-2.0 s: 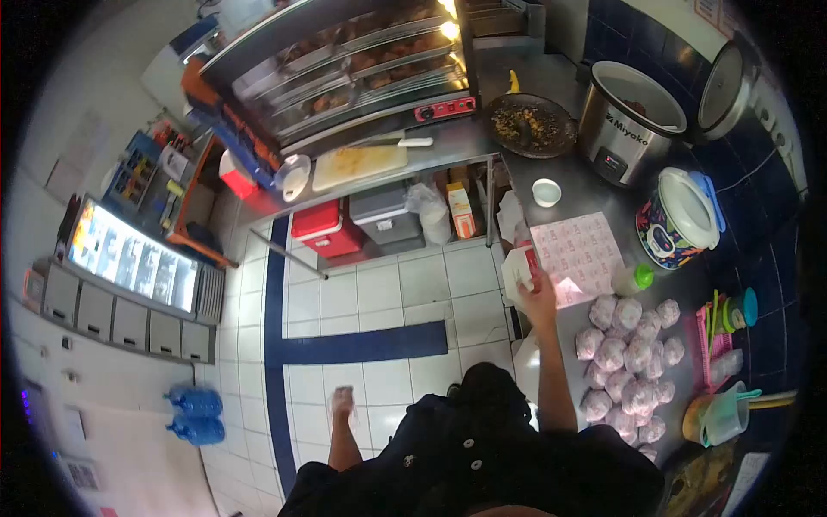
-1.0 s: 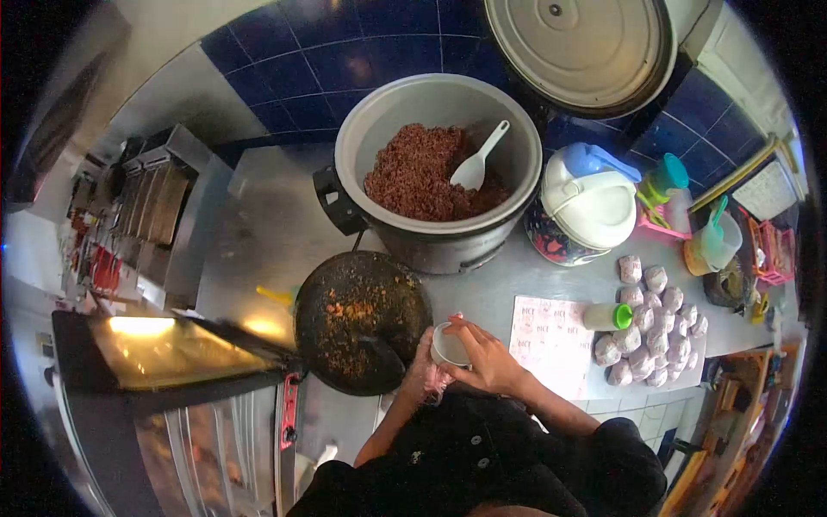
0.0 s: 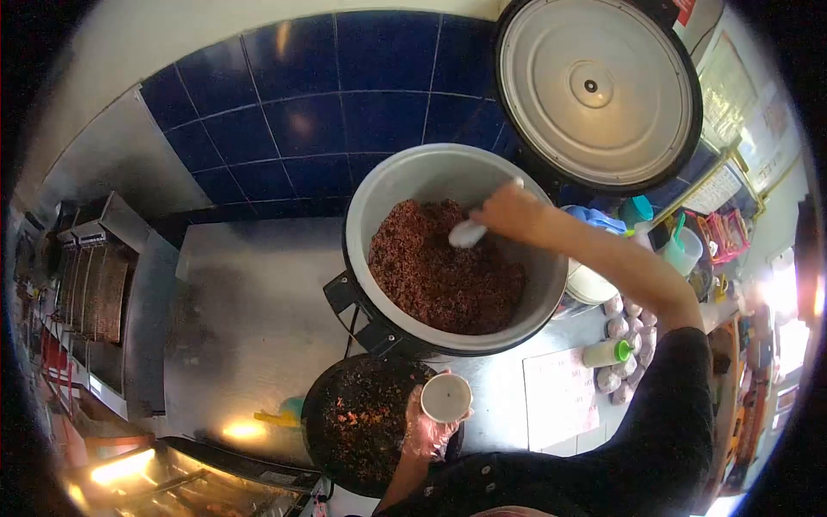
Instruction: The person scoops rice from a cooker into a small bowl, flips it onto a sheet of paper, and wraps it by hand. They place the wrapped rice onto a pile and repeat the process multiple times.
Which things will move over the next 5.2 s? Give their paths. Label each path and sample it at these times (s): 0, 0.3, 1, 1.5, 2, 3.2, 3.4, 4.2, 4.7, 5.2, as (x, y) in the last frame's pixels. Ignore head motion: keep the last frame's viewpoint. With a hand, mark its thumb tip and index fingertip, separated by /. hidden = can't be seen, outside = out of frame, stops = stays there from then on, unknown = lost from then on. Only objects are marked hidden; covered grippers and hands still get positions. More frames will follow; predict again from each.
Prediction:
small white bowl: (446, 398) (445, 396) (418, 404) (365, 414) (462, 266) (443, 220) (440, 227) (424, 226) (409, 230) (398, 251)
white rice paddle: (476, 225) (442, 208) (453, 257) (459, 288) (482, 253) (471, 223) (456, 218) (458, 223) (461, 207) (477, 229)
molded portion of red rice: hidden hidden hidden hidden (465, 268) (448, 205) (447, 225) (434, 221) (429, 232) (418, 256)
left hand: (416, 386)/(450, 371) (415, 386)/(446, 370) (381, 400)/(413, 373) (319, 417)/(332, 378) (494, 259)/(439, 231) (427, 184)/(456, 188) (426, 188)/(454, 195) (410, 193)/(444, 201) (420, 214)/(442, 213) (388, 240)/(418, 233)
right hand: (492, 224)/(489, 218) (455, 207)/(451, 204) (457, 262)/(464, 256) (455, 292)/(451, 288) (491, 248)/(490, 247) (532, 224)/(514, 233) (511, 220)/(497, 234) (520, 219)/(504, 228) (520, 234)/(518, 227) (505, 242)/(502, 230)

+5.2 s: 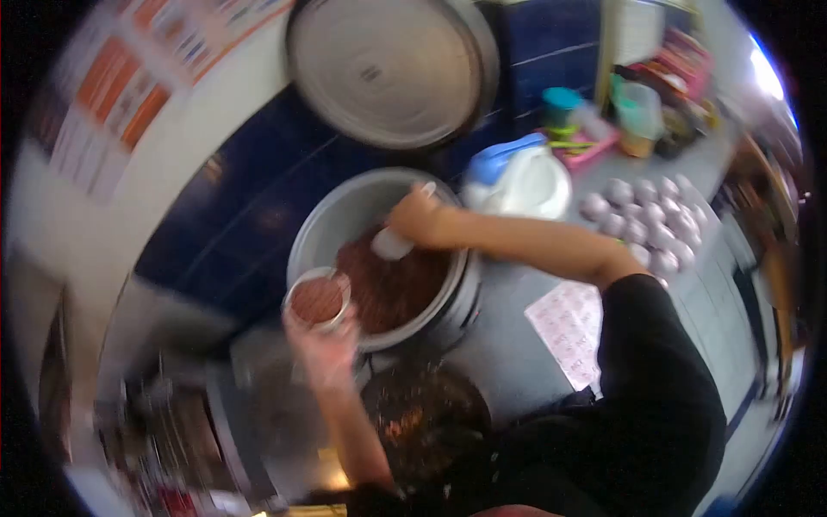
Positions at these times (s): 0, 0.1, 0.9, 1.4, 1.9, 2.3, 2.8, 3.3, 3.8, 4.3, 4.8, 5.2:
small white bowl: (318, 300) (329, 313) (567, 340) (592, 322) (589, 328) (589, 328) (589, 328) (589, 328) (589, 328) (589, 328) (601, 334) (562, 381)
white rice paddle: (397, 237) (407, 256) (379, 248) stops
molded portion of red rice: (317, 300) (327, 314) (584, 335) hidden hidden hidden hidden hidden hidden hidden hidden (589, 325)
left hand: (286, 304)/(311, 285) (294, 319)/(324, 295) (576, 321)/(571, 316) (622, 319)/(599, 305) (605, 456)/(609, 430) outside outside outside outside (574, 445)/(558, 449) (617, 365)/(590, 359) (581, 382)/(554, 358)
right hand: (408, 238)/(402, 229) (404, 249)/(402, 242) (653, 329)/(642, 336) (653, 324)/(644, 320) (613, 429)/(606, 426) outside outside outside outside (608, 347)/(604, 315) (610, 349)/(599, 316) (623, 343)/(614, 322)

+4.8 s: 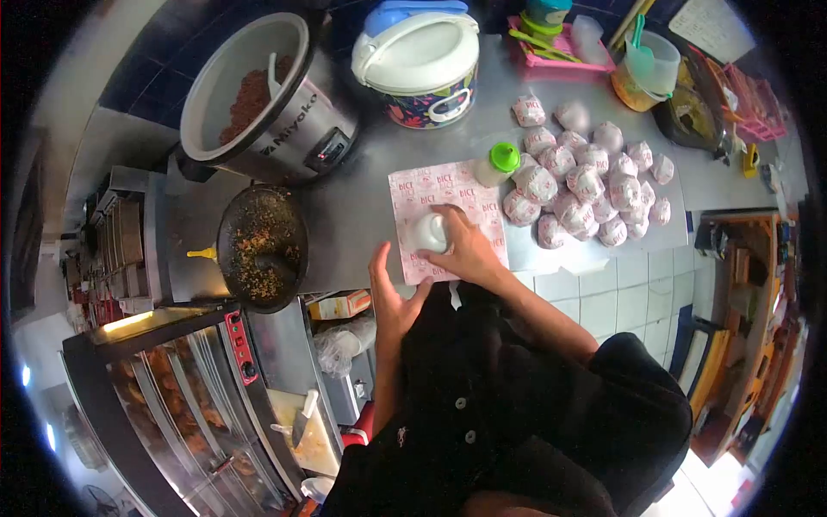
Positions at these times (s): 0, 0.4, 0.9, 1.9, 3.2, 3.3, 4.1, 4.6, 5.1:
small white bowl: (432, 233) (372, 258) (345, 239) stops
pink printed wrapping paper: (447, 220) (443, 222) (450, 224) (450, 251) (463, 250) (463, 251) (450, 248) stops
molded portion of red rice: hidden (449, 222) (449, 222) (455, 252) (458, 250) (454, 251) hidden hidden hidden
left hand: (423, 275)/(387, 246) (391, 271)/(364, 228) (396, 261)/(369, 216) (450, 297)/(452, 290) (446, 271)/(446, 264) (444, 270)/(445, 263) (451, 278)/(453, 268) (433, 245)/(430, 235) (434, 261)/(436, 254)
right hand: (427, 253)/(434, 211) (459, 260)/(460, 231) (492, 256)/(490, 248) (467, 233)/(467, 204) (464, 225)/(462, 216) (470, 226)/(461, 212) (460, 274)/(459, 262) (468, 253)/(470, 249) (476, 268)/(479, 253)

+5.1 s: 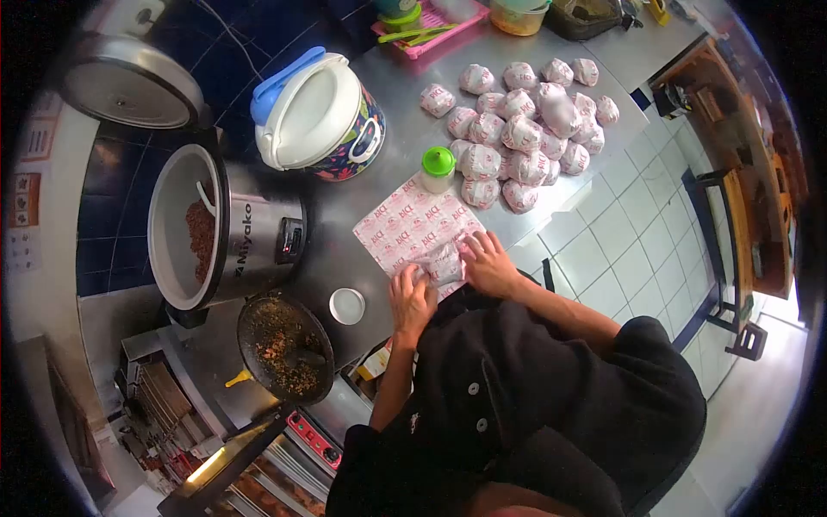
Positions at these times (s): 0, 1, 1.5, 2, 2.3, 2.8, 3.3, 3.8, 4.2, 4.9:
small white bowl: (346, 305) (346, 305) (346, 305) (346, 305) (346, 305) (346, 305) (346, 305) (341, 298) (331, 291) (321, 285)
white rice paddle: (207, 199) (207, 199) (207, 199) (207, 199) (207, 199) (207, 199) (207, 199) (207, 199) (207, 199) (180, 215)
pink printed wrapping paper: (442, 265) (444, 262) (445, 263) (469, 246) (527, 215) (619, 107) (586, 86) hidden hidden hidden
left hand: (429, 284)/(427, 277) (426, 278)/(423, 272) (429, 278)/(425, 273) (462, 271)/(445, 257) (520, 240)/(512, 231) (529, 209)/(516, 193) (425, 292)/(400, 299) (357, 291)/(321, 309) (342, 300)/(306, 294) (325, 300)/(298, 279)
right hand: (470, 268)/(464, 253) (465, 268)/(466, 259) (466, 272)/(462, 254) (476, 234)/(462, 237) (525, 211)/(513, 203) (616, 103)/(619, 105) (585, 85)/(583, 74) (505, 96)/(510, 82) (185, 229)/(179, 234) (185, 197)/(187, 197)

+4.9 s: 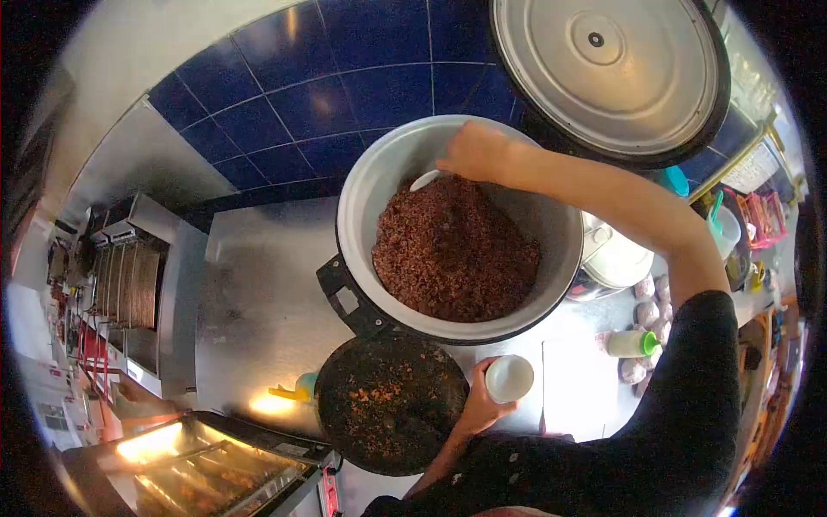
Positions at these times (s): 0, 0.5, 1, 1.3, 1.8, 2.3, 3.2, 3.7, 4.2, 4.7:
small white bowl: (509, 379) (505, 375) (486, 381) (469, 383) (457, 387) (443, 398) (400, 379) (459, 276) (454, 248) (427, 199)
white rice paddle: (428, 178) (413, 209) (453, 223) (452, 222) (426, 229) (437, 216) (475, 263) (479, 260) (483, 249) hidden
left hand: (518, 399)/(495, 361) (517, 395)/(490, 354) (504, 398)/(468, 365) (493, 399)/(449, 368) (481, 404)/(431, 374) (469, 415)/(415, 388) (436, 402)/(364, 376) (482, 300)/(450, 246) (482, 255)/(431, 220) (439, 184)/(431, 196)
right hand: (457, 171)/(451, 170) (431, 199)/(435, 196) (472, 227)/(477, 216) (468, 226)/(476, 215) (448, 215)/(455, 210) (450, 204)/(452, 198) (476, 264)/(473, 261) (483, 255)/(486, 253) (487, 236)/(490, 249) (501, 250)/(506, 240)

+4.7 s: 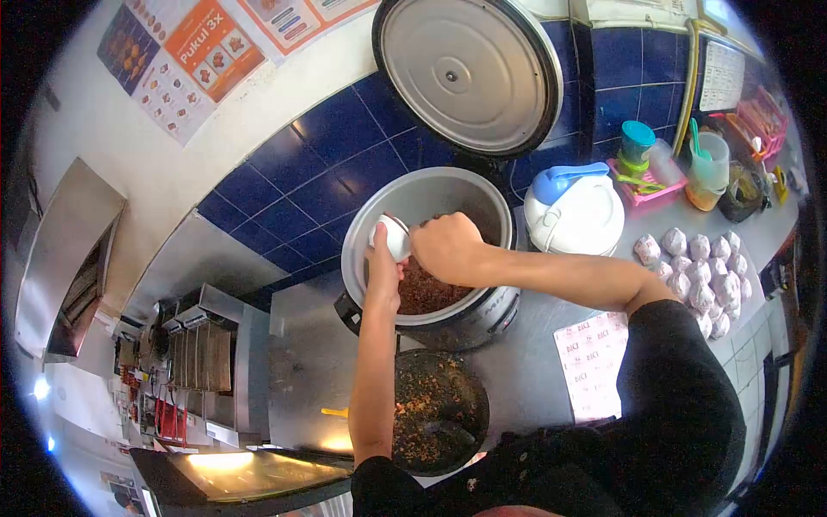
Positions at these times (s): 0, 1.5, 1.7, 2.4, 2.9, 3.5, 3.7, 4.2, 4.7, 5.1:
small white bowl: (390, 239) (363, 248) (363, 246) (425, 333) (580, 375) (619, 362) (619, 361) (628, 356) (538, 402) (536, 412)
white rice paddle: hidden (411, 216) (407, 207) (451, 270) (451, 270) hidden hidden hidden hidden hidden
molded portion of red rice: hidden (361, 240) (360, 240) (420, 328) (577, 374) (593, 370) (598, 369) (610, 366) stops
left hand: (383, 227)/(394, 237) (344, 243)/(384, 235) (346, 241)/(384, 233) (388, 336)/(438, 306) (566, 361)/(577, 356) (626, 373)/(614, 349) (628, 367)/(609, 350) (637, 351)/(607, 348) (555, 402)/(521, 406) (564, 419)/(521, 429)
right hand: (427, 254)/(433, 247) (436, 205)/(438, 219) (439, 199)/(437, 213) (441, 241)/(441, 230) (656, 359)/(643, 364) (647, 369)/(639, 373) (647, 367)/(639, 370) (652, 363)/(648, 364) (655, 386)/(658, 371) (649, 373)/(648, 378)

